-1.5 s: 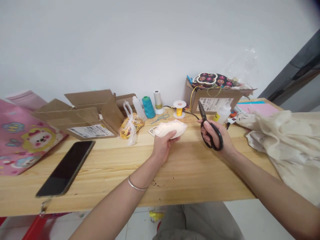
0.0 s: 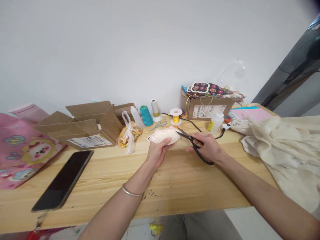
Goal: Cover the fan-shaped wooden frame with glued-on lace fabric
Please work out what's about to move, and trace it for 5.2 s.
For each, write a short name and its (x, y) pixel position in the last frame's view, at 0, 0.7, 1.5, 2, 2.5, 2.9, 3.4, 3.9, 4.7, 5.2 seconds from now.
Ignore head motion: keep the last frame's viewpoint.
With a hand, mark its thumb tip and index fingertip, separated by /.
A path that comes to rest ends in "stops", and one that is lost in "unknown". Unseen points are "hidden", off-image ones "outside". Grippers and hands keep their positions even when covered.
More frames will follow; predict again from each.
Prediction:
cream fan-shaped fabric piece: (165, 136) (164, 137) (166, 137) (167, 138) (167, 138) (167, 137) (170, 139) (170, 140) (167, 134) (165, 134)
large black scissors: (195, 143) (195, 144) (196, 144) (196, 143) (197, 144) (197, 144) (195, 144) (195, 144) (205, 135) (196, 146)
left hand: (172, 138)/(167, 128) (172, 138)/(168, 129) (173, 140)/(169, 130) (173, 141)/(169, 130) (174, 141)/(169, 131) (174, 141)/(170, 132) (176, 142)/(172, 133) (176, 143)/(173, 133) (170, 138)/(169, 132) (168, 138)/(166, 132)
right hand: (187, 147)/(186, 137) (188, 147)/(187, 138) (190, 147)/(190, 143) (191, 145)/(193, 143) (190, 146)/(193, 143) (189, 149)/(189, 142) (189, 146)/(189, 141) (188, 146)/(193, 147) (200, 135)/(191, 131) (188, 150)/(189, 142)

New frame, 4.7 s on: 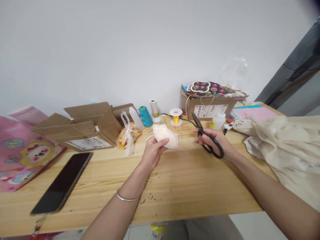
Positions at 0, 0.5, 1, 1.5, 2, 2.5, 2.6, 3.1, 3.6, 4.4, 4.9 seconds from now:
large black scissors: (206, 137) (196, 147) (195, 148) (194, 148) (195, 148) (196, 148) (195, 148) (196, 148) (198, 145) (194, 148) (193, 148)
right hand: (200, 137)/(192, 133) (189, 152)/(190, 143) (187, 151)/(189, 145) (187, 152)/(189, 144) (189, 152)/(191, 144) (190, 152)/(191, 145) (190, 152)/(191, 145) (191, 151)/(192, 144) (193, 151)/(192, 140) (187, 153)/(190, 144) (188, 151)/(191, 144)

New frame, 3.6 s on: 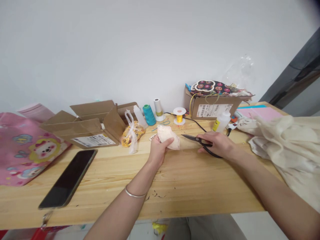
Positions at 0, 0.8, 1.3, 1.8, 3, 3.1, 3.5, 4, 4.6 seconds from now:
cream fan-shaped fabric piece: (169, 137) (172, 139) (172, 139) (172, 139) (170, 138) (171, 138) (175, 140) stops
large black scissors: (202, 143) (198, 147) stops
left hand: (174, 138)/(169, 130) (178, 139)/(173, 133) stops

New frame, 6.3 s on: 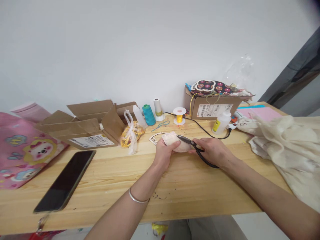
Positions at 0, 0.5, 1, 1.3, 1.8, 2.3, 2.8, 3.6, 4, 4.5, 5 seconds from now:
cream fan-shaped fabric piece: (177, 141) (176, 142) (177, 142) (177, 142) (176, 141) (177, 142) (176, 142) (178, 142) (177, 142) (180, 147) (177, 147)
large black scissors: (197, 147) (197, 147) (197, 146) (197, 147) (196, 146) (199, 147) (195, 149) (196, 147) (208, 138) (206, 144) (199, 148)
right hand: (191, 150)/(194, 145) (192, 149)/(195, 144) (193, 148)/(196, 143) (192, 149)/(194, 142) (193, 147)/(195, 143) (192, 152)/(194, 144) (189, 149)/(192, 145) (190, 146)/(194, 146) (198, 139)/(197, 141) (196, 147)/(194, 140) (191, 155)/(191, 144)

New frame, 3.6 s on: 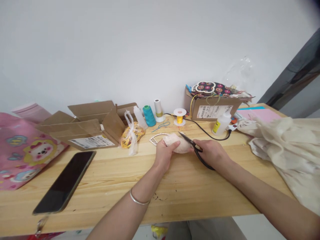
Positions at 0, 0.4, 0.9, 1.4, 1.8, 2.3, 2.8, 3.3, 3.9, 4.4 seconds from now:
cream fan-shaped fabric piece: (178, 143) (178, 143) (181, 148) (177, 148) stops
large black scissors: (197, 148) (208, 139) (206, 145) (199, 149) stops
left hand: (181, 141)/(177, 136) (180, 141)/(176, 136) (182, 141)/(180, 138) (182, 142)/(180, 139) (182, 141)/(181, 139) (183, 141)/(181, 141) (183, 142)/(182, 141) stops
right hand: (190, 147)/(195, 147) (198, 140)/(197, 142) (196, 147)/(194, 141) (192, 156)/(191, 145) (191, 154)/(191, 145) (191, 152)/(191, 146) (190, 153)/(191, 147) (190, 153)/(194, 150) (192, 152)/(194, 148) (190, 157)/(193, 149)

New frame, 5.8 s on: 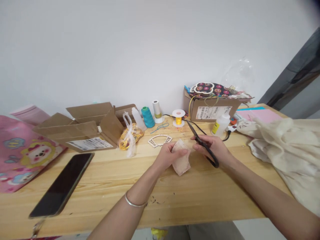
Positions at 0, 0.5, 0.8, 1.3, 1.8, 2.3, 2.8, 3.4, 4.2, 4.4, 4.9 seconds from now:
cream fan-shaped fabric piece: (181, 157) (184, 138) (170, 136) (168, 134) (168, 136) (168, 136) (170, 136) (170, 137) stops
large black scissors: (202, 144) (209, 136) (205, 135) (204, 145) (199, 145) (200, 144) (208, 140) (203, 146) stops
left hand: (189, 152)/(186, 153) (187, 148)/(184, 136) (175, 139)/(172, 131) (171, 137)/(167, 129) (173, 138)/(170, 131) (173, 139)/(169, 129) (173, 139)/(170, 130) (174, 140)/(170, 131) (176, 142)/(174, 134) stops
right hand: (191, 148)/(190, 141) (199, 136)/(201, 128) (198, 134)/(196, 129) (193, 145)/(192, 136) (190, 148)/(192, 138) (192, 148)/(194, 141) (196, 141)/(196, 137) (194, 150)/(191, 140) stops

